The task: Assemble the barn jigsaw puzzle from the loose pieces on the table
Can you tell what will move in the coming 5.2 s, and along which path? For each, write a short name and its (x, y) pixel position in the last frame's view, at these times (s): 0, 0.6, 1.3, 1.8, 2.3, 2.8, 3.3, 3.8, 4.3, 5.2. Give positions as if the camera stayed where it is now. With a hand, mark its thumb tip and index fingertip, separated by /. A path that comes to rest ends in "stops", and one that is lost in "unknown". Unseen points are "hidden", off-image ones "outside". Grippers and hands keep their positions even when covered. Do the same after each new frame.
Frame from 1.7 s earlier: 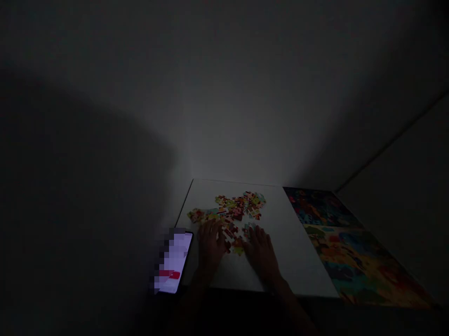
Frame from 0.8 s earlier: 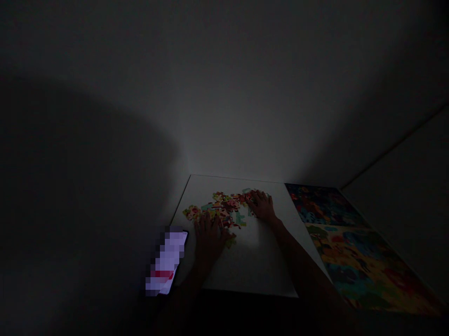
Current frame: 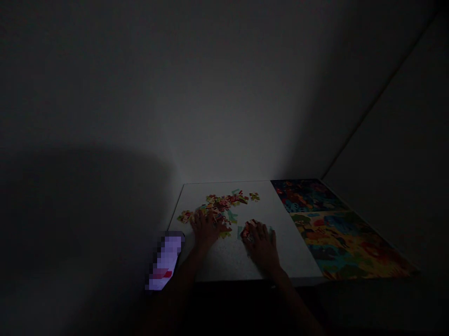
pile of colorful puzzle pieces: (221, 211) (231, 209) (227, 209) (226, 210) (230, 210) (230, 210) (229, 211) (226, 212) (228, 211) (224, 207)
left hand: (219, 222)/(210, 212) (245, 206)/(234, 196) (254, 225)/(250, 212) (220, 234)/(217, 223) (231, 232)/(219, 217) (233, 230)/(230, 217) (234, 249)/(224, 230) (227, 240)/(217, 223) (222, 228)/(214, 215) (243, 248)/(241, 231)
right hand: (247, 238)/(249, 224) (246, 247)/(245, 228) (237, 218)/(230, 215) (251, 221)/(254, 209) (247, 244)/(251, 228) (247, 249)/(249, 234) (246, 245)/(252, 228) (252, 217)/(254, 205) (263, 210)/(266, 200) (245, 235)/(253, 218)

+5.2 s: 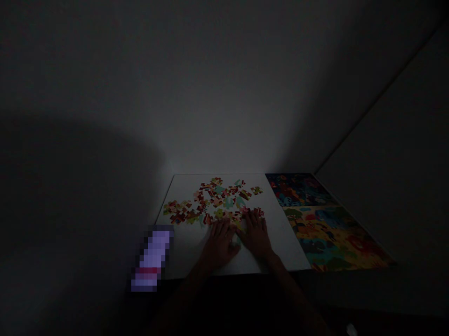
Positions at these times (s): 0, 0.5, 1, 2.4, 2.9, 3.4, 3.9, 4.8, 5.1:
left hand: (235, 244)/(234, 226) (230, 243)/(229, 227) (209, 263)/(214, 245) (203, 235)/(194, 224) (206, 224)/(195, 214) (196, 211)/(185, 204) (201, 210)/(196, 202) (222, 236)/(224, 228) (215, 234)/(215, 223)
right hand: (237, 230)/(245, 213) (234, 216)/(238, 202) (237, 214)/(238, 204) stops

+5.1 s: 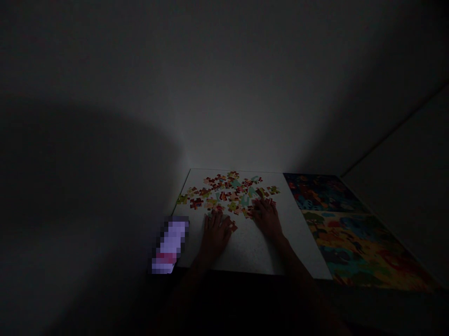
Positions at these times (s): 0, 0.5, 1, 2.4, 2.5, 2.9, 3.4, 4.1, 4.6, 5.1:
green puzzle piece: (273, 190) (273, 190) (273, 190) (273, 190) (273, 190) (273, 190) (273, 190) (273, 190) (265, 204) (263, 207)
pile of colorful puzzle pieces: (227, 193) (225, 188) (225, 189) (223, 190) (223, 190) (223, 191) (222, 192) (220, 192) stops
left hand: (228, 229)/(229, 218) (223, 210)/(218, 199) (225, 207)/(220, 197) (224, 209)/(228, 207) (223, 209)/(228, 207) (226, 210)/(229, 205) (231, 215)/(233, 205) (231, 217)/(232, 205) (229, 214)/(230, 203) (248, 216)/(250, 204)
right hand: (253, 211)/(253, 201) (238, 209)/(242, 197) (247, 207)/(248, 196) (263, 206)/(262, 200) (261, 207)/(262, 200) (249, 216)/(257, 201) (243, 222)/(247, 205) (252, 203)/(253, 193) (264, 209)/(260, 201) (259, 194)/(257, 187)

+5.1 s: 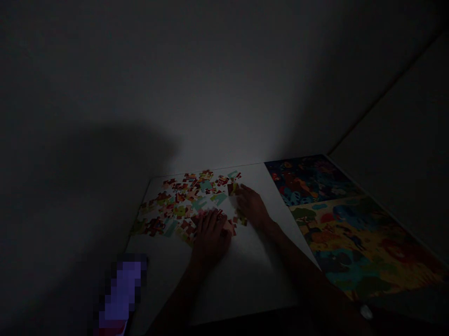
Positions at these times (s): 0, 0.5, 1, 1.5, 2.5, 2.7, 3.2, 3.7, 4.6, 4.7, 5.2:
brown and yellow striped puzzle piece: (234, 189) (238, 189) (242, 189) (247, 190) stops
mint and red puzzle piece: (234, 175) (243, 178) (245, 176) (248, 178) (248, 178) (248, 178) (248, 178) (248, 178) hidden hidden hidden
mint green puzzle piece: (206, 188) (206, 188) (198, 190) (191, 193) (238, 187) (245, 182) (245, 176) stops
peach and red puzzle piece: (229, 227) (231, 229) (237, 238) (235, 235) (231, 229) (231, 226) hidden hidden hidden (230, 212) (230, 212)
left hand: (226, 232)/(227, 216) (227, 232)/(227, 217) (237, 245)/(236, 227) (233, 239)/(233, 224) (228, 233)/(230, 219) (228, 231)/(227, 214) (229, 213)/(228, 202) (239, 208)/(243, 201) (231, 195)/(236, 189) (224, 194)/(233, 187) (213, 192)/(220, 186)
right hand: (238, 199)/(235, 189) (236, 186)/(239, 177) (246, 187)/(241, 179) (206, 194)/(205, 186) (239, 184)/(241, 182) (251, 183)/(252, 179) (249, 183)/(249, 177) (257, 181)/(257, 178) (247, 175)/(248, 170) (248, 176)/(248, 170) (236, 192)/(234, 188)

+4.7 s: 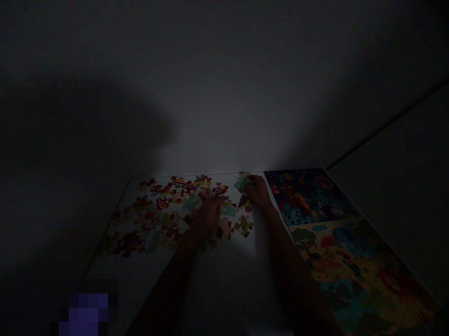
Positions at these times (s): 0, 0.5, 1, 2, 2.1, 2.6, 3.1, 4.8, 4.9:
brown and yellow striped puzzle piece: (245, 203) (245, 203) (245, 203) (245, 203) (245, 203) (245, 203) (244, 204) (236, 205) (234, 203)
mint green puzzle piece: (229, 210) (229, 210) (228, 207) (243, 181) (242, 182) stops
left hand: (218, 205)/(229, 197) (205, 201)/(214, 194) (206, 201)/(214, 194) (208, 199)/(213, 194) (207, 199)/(213, 194) (199, 195)/(208, 188) (210, 206)/(213, 200) (222, 227)/(222, 219) (221, 227)/(221, 219)
right hand: (246, 185)/(247, 178) (233, 203)/(230, 198) (231, 215)/(227, 197) (247, 182)/(250, 178) (248, 184)/(250, 180) (248, 214)/(247, 201) (246, 214)/(242, 198) (238, 215)/(235, 198) (237, 214)/(232, 202)

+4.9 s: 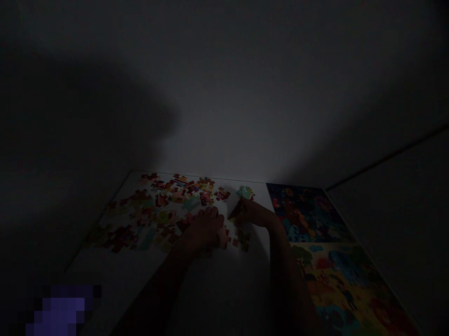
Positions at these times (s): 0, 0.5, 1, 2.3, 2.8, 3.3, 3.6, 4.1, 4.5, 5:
brown and yellow striped puzzle piece: (236, 211) (248, 193) hidden (248, 196) stops
red and white puzzle piece: (222, 194) (222, 194) (222, 194) (222, 194) (222, 194) (221, 196) (221, 196) (213, 199) (211, 206) (219, 197)
left hand: (220, 235)/(220, 226) (209, 218)/(215, 215) (193, 211)/(203, 207) (194, 223)/(195, 217) (194, 221)/(192, 219) (197, 204)/(198, 202) (203, 203)/(200, 193) (204, 211)/(203, 202) (197, 207)/(202, 199) (192, 211)/(200, 200)
right hand: (237, 223)/(233, 210) (250, 190)/(250, 185) (235, 197)/(233, 196) unknown

